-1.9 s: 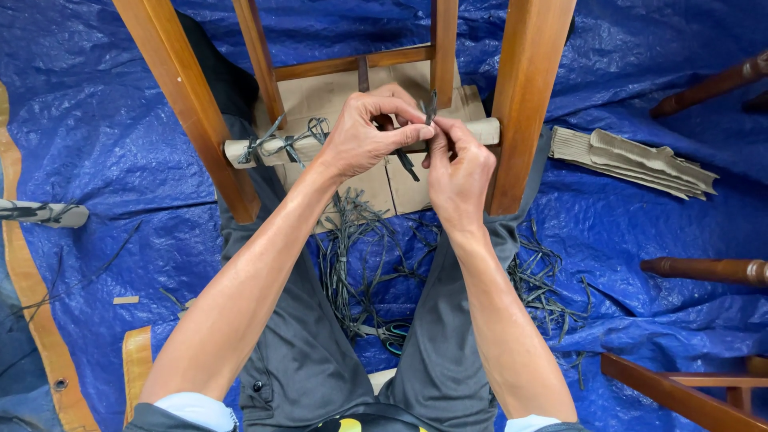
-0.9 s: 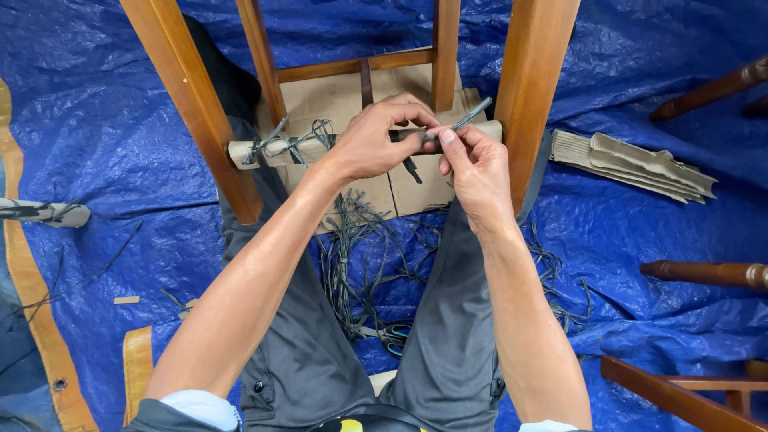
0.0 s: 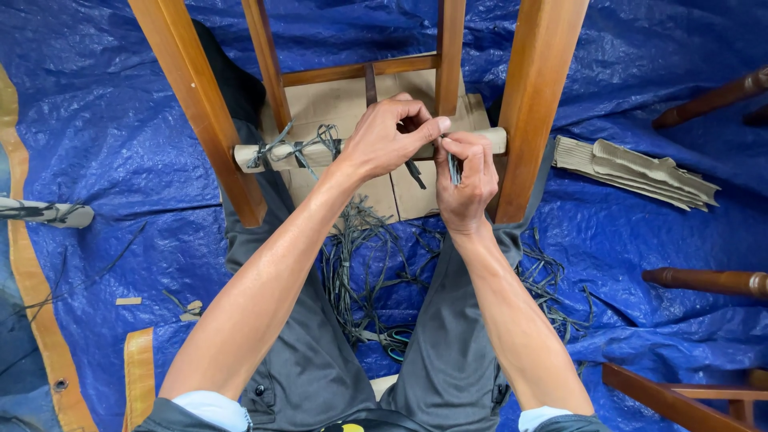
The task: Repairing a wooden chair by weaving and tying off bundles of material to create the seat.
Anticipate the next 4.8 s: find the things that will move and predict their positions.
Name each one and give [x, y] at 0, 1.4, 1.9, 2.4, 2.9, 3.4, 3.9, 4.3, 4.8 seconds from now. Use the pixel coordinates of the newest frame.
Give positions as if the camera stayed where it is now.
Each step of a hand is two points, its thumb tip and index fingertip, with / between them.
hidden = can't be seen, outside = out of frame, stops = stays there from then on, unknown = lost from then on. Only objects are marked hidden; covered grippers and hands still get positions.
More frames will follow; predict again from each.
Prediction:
grey plastic tie string: [448, 149] [437, 142] [436, 123] [444, 126] [436, 138] [436, 146] [443, 142] stops
left hand: [447, 124]/[426, 133] [434, 115]/[427, 118] [430, 126]/[431, 123] [429, 138]/[432, 128] [419, 127]/[431, 124] [430, 146]/[432, 138] [436, 136]/[439, 131] [437, 139]/[442, 136] [434, 141]/[429, 135]
right hand: [440, 141]/[449, 143] [455, 177]/[459, 174] [442, 128]/[441, 130] [439, 132]/[442, 141] [442, 137]/[440, 146] [439, 149]/[446, 147] [449, 147]/[454, 138] [448, 144]/[455, 144] [445, 150]/[455, 152]

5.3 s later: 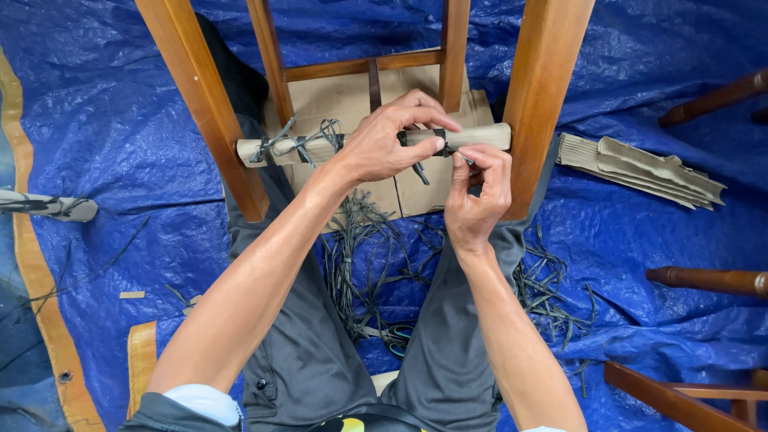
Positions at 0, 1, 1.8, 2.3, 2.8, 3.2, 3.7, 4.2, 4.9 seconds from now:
grey plastic tie string: hidden hidden hidden [393, 245] [414, 246] [423, 236] [466, 156] [474, 116] [476, 109]
left hand: [441, 145]/[455, 131] [417, 177]/[424, 163] [375, 279]/[376, 276] [370, 266]/[376, 262] [373, 280]/[378, 278] [390, 229]/[391, 223] [476, 136]/[468, 112] [488, 109]/[468, 107] [475, 118]/[466, 112]
right hand: [456, 153]/[465, 153] [401, 259]/[400, 255] [374, 262]/[374, 257] [410, 238]/[405, 233] [417, 235]/[415, 233] [427, 225]/[422, 222] [477, 144]/[471, 136] [488, 129]/[470, 135] [491, 151]/[472, 160]

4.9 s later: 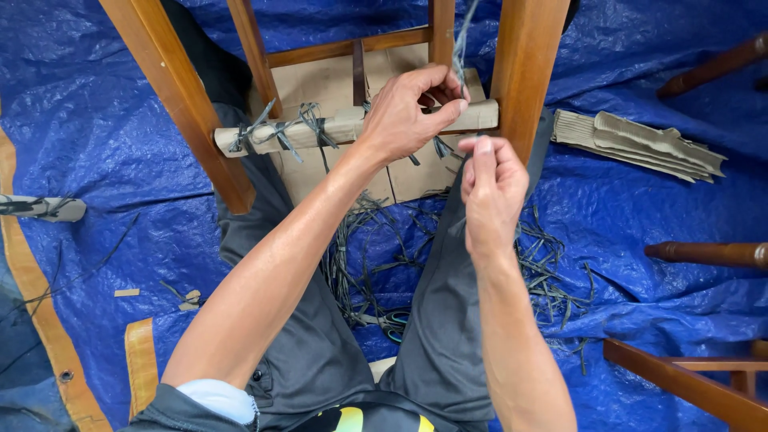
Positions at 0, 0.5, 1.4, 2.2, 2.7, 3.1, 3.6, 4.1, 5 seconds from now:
grey plastic tie string: [464, 96] [463, 84] [454, 112] [451, 113] [471, 87] [458, 93] [464, 110] [453, 113] [464, 100]
left hand: [464, 105]/[455, 100] [470, 115]/[463, 106] [454, 80]/[445, 80] [448, 77]/[442, 73] [467, 91]/[462, 77] [439, 101]/[466, 77] [458, 93]/[463, 99] [441, 75]/[436, 66] [476, 87]/[474, 80]
right hand: [482, 140]/[462, 150] [475, 28]/[466, 50] [453, 136]/[442, 140] [479, 127]/[485, 127] [459, 103]/[465, 107] [457, 108]/[460, 106] [477, 102]/[478, 97] [471, 138]/[477, 135] [463, 105]/[462, 110]

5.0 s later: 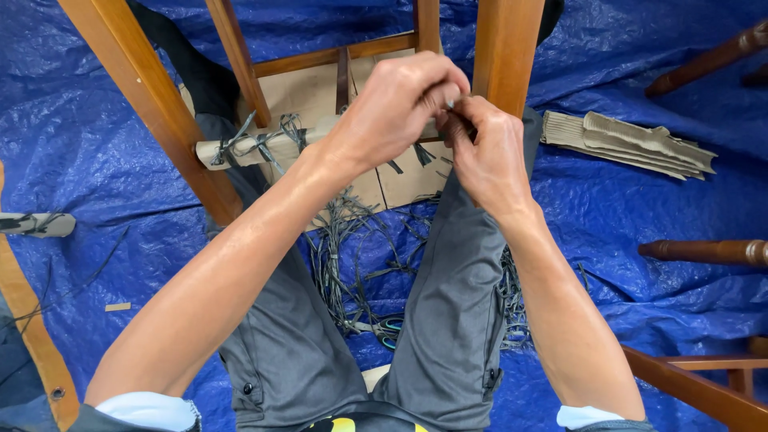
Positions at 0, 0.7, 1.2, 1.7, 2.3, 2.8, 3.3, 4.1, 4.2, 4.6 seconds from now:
grey plastic tie string: [449, 108] [447, 115] [447, 126] stops
left hand: [457, 96]/[455, 90] [441, 122]/[451, 89] [443, 109]/[454, 104] [439, 113]/[435, 107] [386, 139]/[386, 132] [358, 267]/[359, 261] [352, 277]/[349, 269] [355, 276]/[352, 268] [352, 278]/[350, 271] [360, 292]/[359, 283]
right hand: [447, 114]/[445, 119] [450, 125]/[451, 104] [451, 123]/[460, 121] [452, 134]/[459, 132] [419, 220]/[425, 214] [369, 266]/[368, 261] [374, 262]/[374, 259] stops

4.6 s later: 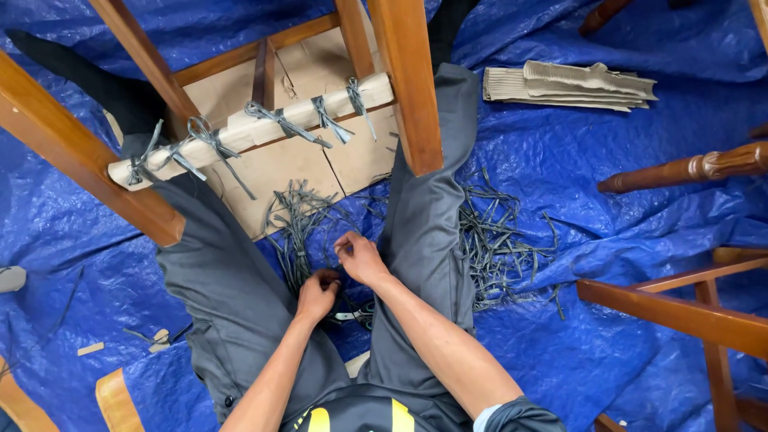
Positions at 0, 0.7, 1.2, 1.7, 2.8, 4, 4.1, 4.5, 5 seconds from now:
stack of corrugated cardboard strips: [566, 90] [566, 90] [566, 90] [566, 90] [566, 90] [529, 136] [526, 151] [489, 211] [498, 195]
curled cardboard strip: [589, 78] [589, 78] [589, 78] [589, 78] [589, 78] [534, 109] [526, 122] [475, 190] [481, 170]
left hand: [336, 283]/[335, 275] [337, 282]/[336, 274] [337, 283]/[336, 275] [337, 281]/[337, 274] [332, 286]/[335, 278] [326, 298]/[329, 290] [326, 296]/[330, 288] stops
right hand: [338, 247]/[338, 246] [340, 247]/[339, 246] [340, 248]/[339, 247] [341, 246]/[340, 246] [506, 114]/[500, 116] [500, 180]/[508, 167] [499, 204]/[504, 189] [492, 277]/[491, 262] [501, 259]/[503, 243]

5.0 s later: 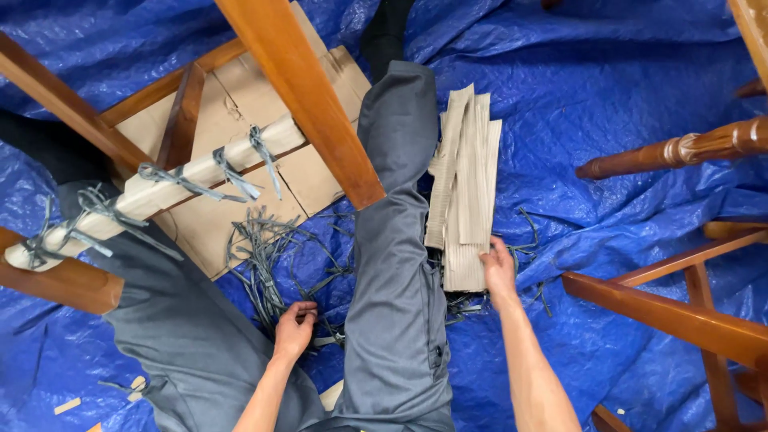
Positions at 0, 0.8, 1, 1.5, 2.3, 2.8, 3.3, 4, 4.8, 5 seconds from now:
stack of corrugated cardboard strips: [469, 190] [505, 170] stops
curled cardboard strip: [445, 166] [436, 145] [441, 150] [540, 156] [551, 160] stops
loose pile of grey string scraps: [468, 298] [468, 298] [468, 298] [468, 298] [438, 271] [335, 249] stops
left hand: [311, 314]/[313, 304] [312, 312]/[313, 303] [314, 311]/[316, 303] [297, 307]/[296, 297] [271, 297]/[259, 287] [280, 287]/[272, 278] [283, 304]/[275, 293] [300, 306]/[294, 292] [284, 293]/[269, 281] [239, 302]/[215, 298]
right hand: [481, 255]/[482, 237] [425, 208]/[440, 199] [453, 209]/[459, 207] [488, 221]/[505, 209] [462, 263]/[483, 247] [425, 245]/[439, 229] [524, 292]/[545, 292] [462, 212]/[484, 196] [371, 231]/[387, 213] [401, 217]/[429, 213]

